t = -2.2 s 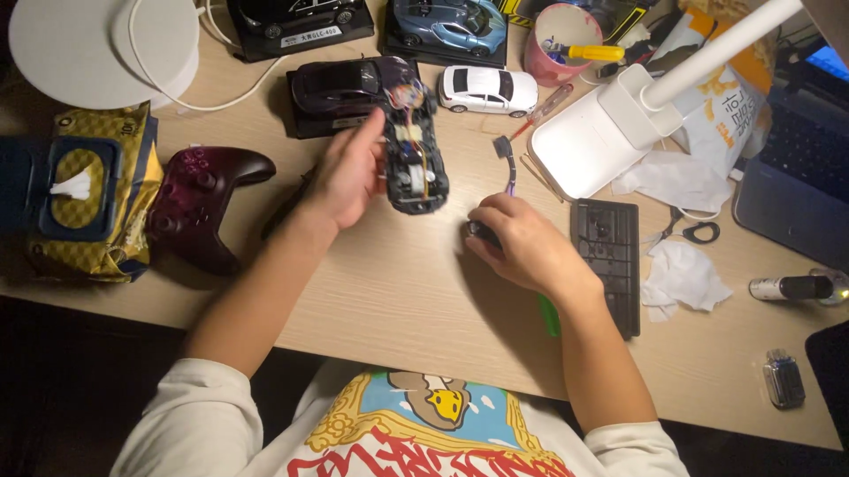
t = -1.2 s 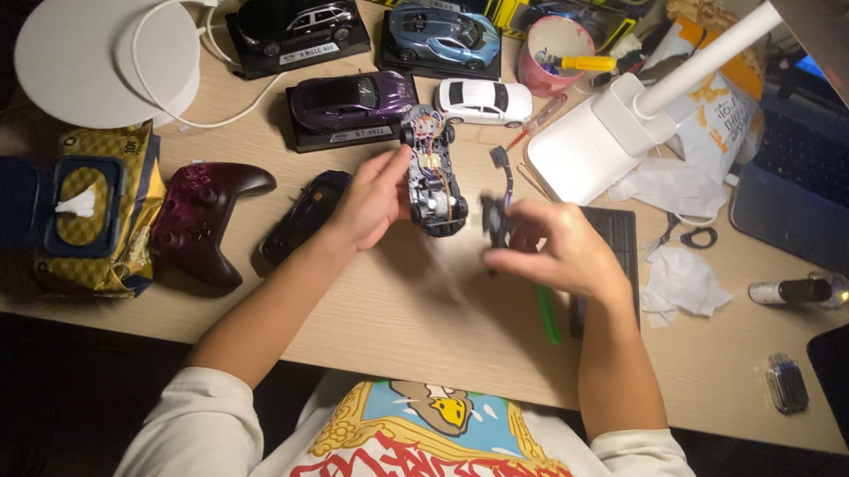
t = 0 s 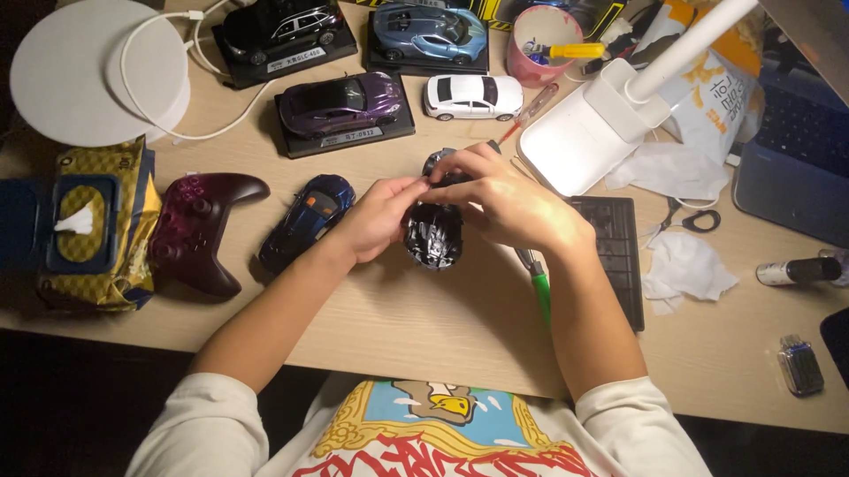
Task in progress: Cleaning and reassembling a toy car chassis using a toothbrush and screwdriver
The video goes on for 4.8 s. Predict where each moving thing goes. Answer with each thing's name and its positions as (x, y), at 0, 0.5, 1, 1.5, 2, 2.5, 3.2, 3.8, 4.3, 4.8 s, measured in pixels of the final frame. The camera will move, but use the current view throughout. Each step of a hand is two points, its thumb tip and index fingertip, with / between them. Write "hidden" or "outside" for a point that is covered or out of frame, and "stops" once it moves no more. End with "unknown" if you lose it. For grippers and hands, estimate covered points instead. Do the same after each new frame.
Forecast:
left hand: (429, 185)/(444, 189) (433, 182)/(442, 186) (436, 187)/(444, 191) (433, 188)/(431, 200) (432, 182)/(433, 195) (442, 191)/(442, 199) (433, 188)/(432, 201) stops
right hand: (466, 212)/(428, 203) (468, 147)/(479, 104) (459, 181)/(457, 174) (458, 185)/(451, 184) (454, 185)/(445, 186) (452, 183)/(452, 193) (448, 187)/(454, 196) (455, 186)/(455, 194) (448, 187)/(446, 185) (450, 196)/(450, 191)

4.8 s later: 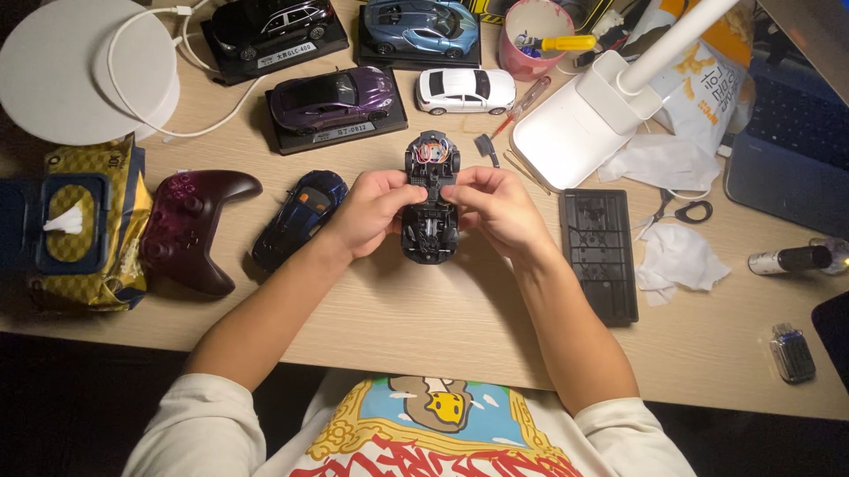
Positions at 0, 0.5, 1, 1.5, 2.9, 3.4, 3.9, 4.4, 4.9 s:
black toy car chassis with wires and wheels: (431, 196) (431, 184) (432, 183) (434, 184) (435, 179) (434, 185) (434, 193) stops
left hand: (425, 193)/(424, 198) (415, 173)/(423, 178) (415, 176)/(429, 178) (416, 175)/(428, 180) (424, 171)/(437, 172) (421, 176)/(430, 180) (421, 182)/(426, 187) stops
right hand: (443, 189)/(444, 184) (454, 173)/(441, 168) (449, 174)/(442, 166) (454, 171)/(447, 169) (435, 194)/(435, 185) (432, 203)/(434, 189) (443, 178)/(443, 178) (446, 180)/(452, 188) (441, 181)/(439, 183)

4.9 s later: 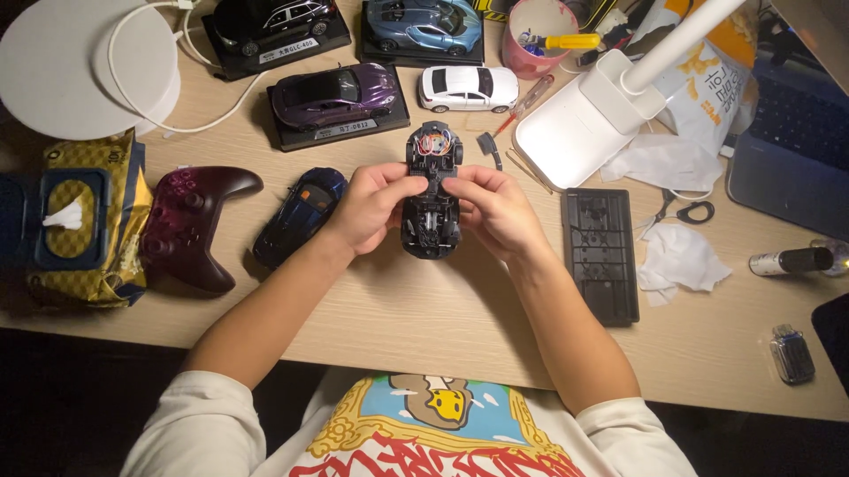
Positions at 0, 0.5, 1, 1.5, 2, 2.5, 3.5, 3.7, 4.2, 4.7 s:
black toy car chassis with wires and wheels: (432, 189) (440, 182) (434, 177) (434, 174) (433, 174) (423, 187) (423, 207) (423, 207) hidden hidden
black plastic toy car interior insert: (431, 207) (439, 197) (434, 192) (434, 189) (435, 189) (421, 202) (422, 216) (422, 216) hidden hidden
dark blue toy car body shell: (300, 217) (300, 217) (300, 217) (300, 217) (300, 217) (300, 217) (300, 217) (306, 212) (439, 194) (428, 201)
left hand: (425, 183)/(429, 184) (434, 178)/(446, 168) (442, 202)/(440, 161) (441, 196)/(439, 156) (437, 181)/(438, 159) (438, 173)/(437, 179) (352, 242)/(304, 178) (333, 241)/(297, 178) (455, 215)/(427, 169) (446, 217)/(417, 173)
right hand: (444, 180)/(441, 181) (455, 173)/(451, 173) (444, 172)/(437, 165) (434, 193)/(438, 165) (440, 175)/(439, 160) (413, 241)/(447, 183) (457, 306)/(447, 272) (451, 355)/(444, 331) (461, 350)/(457, 352) (461, 352)/(457, 352)

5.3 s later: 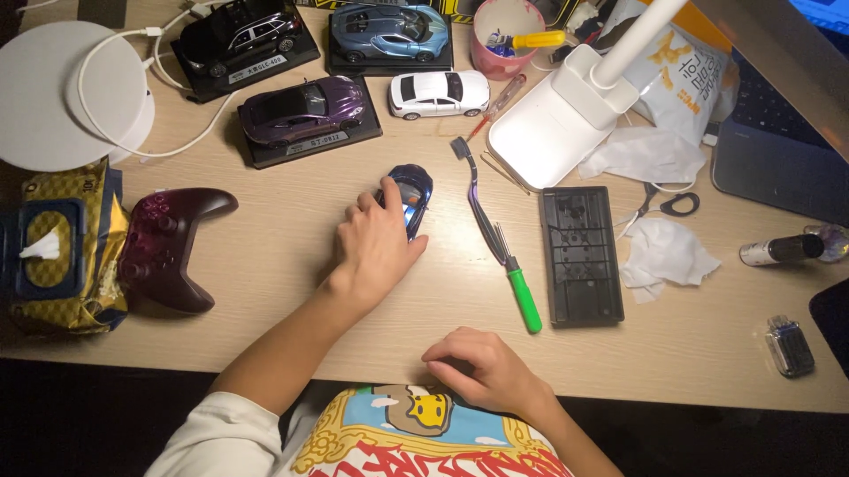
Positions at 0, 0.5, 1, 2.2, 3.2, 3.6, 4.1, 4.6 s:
dark blue toy car body shell: (397, 216) (396, 215) (410, 202) (414, 206) (417, 206) (414, 206) (407, 211) (408, 210)
left hand: (427, 240)/(385, 180) (416, 236)/(377, 196) (431, 231)/(386, 182) (405, 173)/(403, 188) (396, 200)/(395, 194) (397, 198)/(391, 191) (389, 212)/(385, 207) (391, 205)/(387, 198)
right hand: (432, 365)/(427, 364) (428, 364)/(426, 367) (431, 190)/(413, 195) (437, 180)/(419, 187) (438, 174)/(418, 190) (435, 174)/(419, 188) (425, 183)/(414, 194) (426, 180)/(410, 190)

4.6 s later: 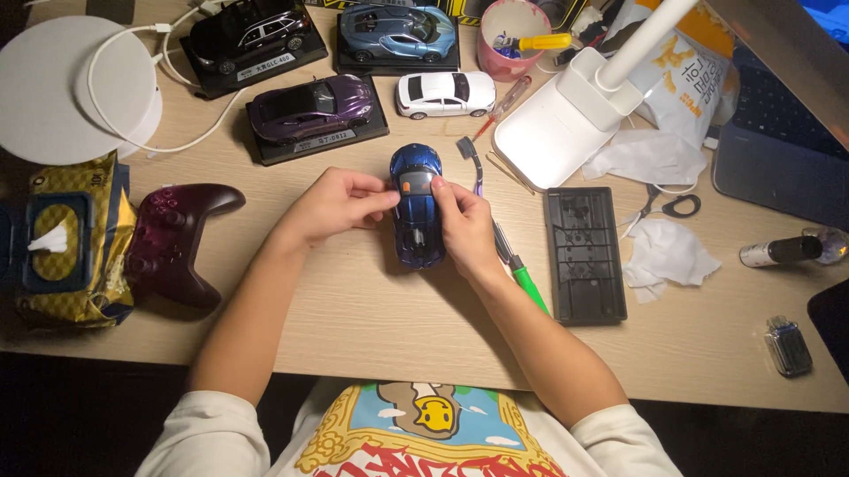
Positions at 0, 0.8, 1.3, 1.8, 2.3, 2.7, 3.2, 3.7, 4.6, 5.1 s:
dark blue toy car body shell: (418, 207) (412, 207) (411, 200) (410, 182) stops
left hand: (399, 202)/(395, 195) (389, 164)/(392, 184) (423, 221)/(414, 193) (420, 212)/(401, 175) (418, 214)/(401, 179) (419, 211)/(403, 176) (420, 209)/(405, 174) (422, 208)/(409, 172) (422, 214)/(409, 178) (422, 214)/(408, 180)
right hand: (434, 177)/(419, 187) (430, 183)/(418, 190) (427, 179)/(415, 183) (418, 198)/(426, 190) (424, 199)/(427, 191) (422, 198)/(432, 190) (418, 208)/(432, 192) (415, 212)/(439, 186) (418, 207)/(433, 188) (429, 200)/(439, 190)

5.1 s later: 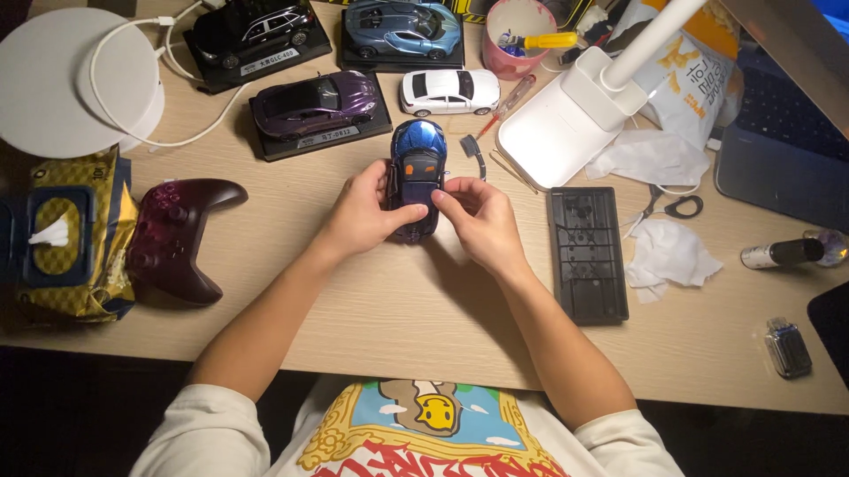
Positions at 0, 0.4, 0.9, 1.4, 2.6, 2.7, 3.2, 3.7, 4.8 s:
black toy car chassis with wires and wheels: hidden hidden hidden hidden hidden hidden (412, 177) (406, 205) (425, 206)
dark blue toy car body shell: (417, 182) (415, 181) (422, 186) (425, 188) (425, 194) (425, 194) (397, 169) (395, 197) (416, 198)
left hand: (426, 211)/(412, 177) (424, 211)/(409, 178) (426, 219)/(412, 180) (429, 221)/(414, 187) (436, 218)/(423, 193) (436, 213)/(426, 189) (394, 158)/(412, 154) (386, 167)/(404, 197) (429, 242)/(434, 232)
right hand: (433, 197)/(443, 187) (437, 200)/(449, 170) (444, 198)/(462, 166) (449, 204)/(467, 168) (425, 196)/(430, 188) (431, 195)/(436, 190) (495, 163)/(486, 163) (447, 200)/(469, 140) (463, 173)/(457, 150)

